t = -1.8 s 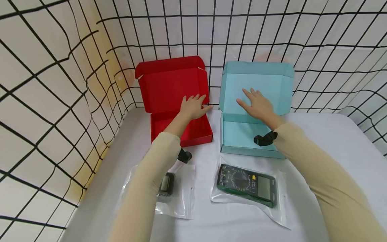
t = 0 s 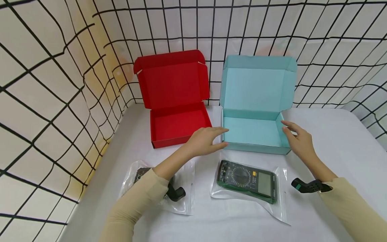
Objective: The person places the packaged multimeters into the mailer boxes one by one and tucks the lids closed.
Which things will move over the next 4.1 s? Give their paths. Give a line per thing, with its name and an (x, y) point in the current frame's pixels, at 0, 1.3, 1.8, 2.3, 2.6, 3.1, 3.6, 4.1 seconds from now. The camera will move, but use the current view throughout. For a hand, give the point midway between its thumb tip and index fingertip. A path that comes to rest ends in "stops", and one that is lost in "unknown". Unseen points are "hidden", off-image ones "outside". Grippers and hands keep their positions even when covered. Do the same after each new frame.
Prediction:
green multimeter in clear plastic bag: (247, 182) (247, 182) (249, 182) (249, 181) (250, 181) (250, 180) (250, 181) (252, 166)
left hand: (230, 137) (243, 178) (246, 179) (244, 178) (244, 179) (244, 179) (244, 178) (245, 164)
right hand: (285, 125) (290, 132) (289, 134) stops

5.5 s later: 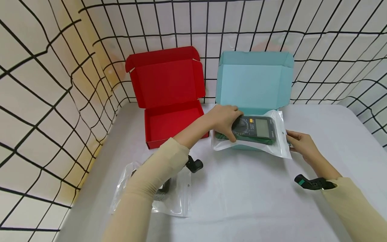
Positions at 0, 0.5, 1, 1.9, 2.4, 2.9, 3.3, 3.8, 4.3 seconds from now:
green multimeter in clear plastic bag: (247, 128) (245, 119) (249, 122) (249, 127) stops
left hand: (242, 128) (240, 120) (245, 122) (245, 126) (244, 124) (234, 99) (222, 88) (226, 90) (221, 90)
right hand: (287, 132) (287, 133) (287, 132) (287, 133) (287, 132) (288, 125) (294, 101) (289, 96) (291, 100)

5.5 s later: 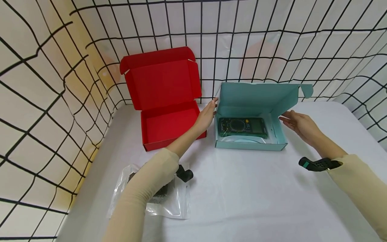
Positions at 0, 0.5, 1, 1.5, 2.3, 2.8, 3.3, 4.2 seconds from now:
light blue mailer box: (252, 113) (254, 115) (254, 117) (253, 127) (250, 131) stops
left hand: (219, 100) (220, 101) (221, 104) (224, 120) (224, 127) (221, 137) (221, 143) (222, 147)
right hand: (288, 110) (290, 108) (295, 106) (289, 125) (285, 134) (289, 142) (290, 145) (290, 146)

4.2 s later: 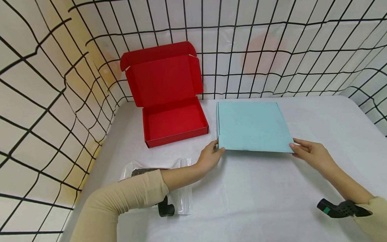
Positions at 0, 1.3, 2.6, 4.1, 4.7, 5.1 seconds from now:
left hand: (224, 143) (224, 125) stops
right hand: (294, 142) (289, 138) (284, 139) (284, 141) (284, 131) (284, 122)

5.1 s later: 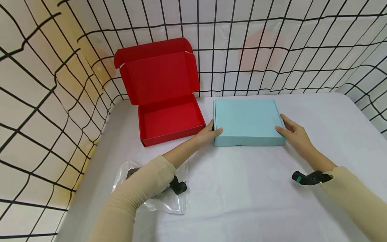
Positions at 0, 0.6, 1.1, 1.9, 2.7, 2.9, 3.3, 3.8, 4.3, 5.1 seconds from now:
left hand: (221, 123) (225, 124) (224, 131) (222, 131) (221, 131) (222, 132) (221, 132) (222, 131) (221, 134) (213, 137)
right hand: (281, 120) (282, 120) (282, 120) (282, 120) (281, 120) (281, 120) (281, 120) (281, 120) (281, 121) (270, 116)

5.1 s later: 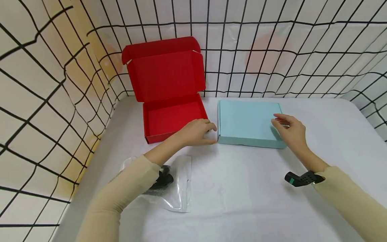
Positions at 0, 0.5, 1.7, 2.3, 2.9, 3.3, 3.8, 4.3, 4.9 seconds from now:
black multimeter in clear plastic bag: (156, 183) (156, 183) (156, 183) (143, 176) (146, 174) (148, 166) (147, 143) (156, 129) (164, 112)
left hand: (218, 137) (195, 142) (160, 162) (156, 175) (157, 175) (157, 167) (156, 145) (162, 130) (171, 113)
right hand: (275, 119) (245, 118) (207, 116) stops

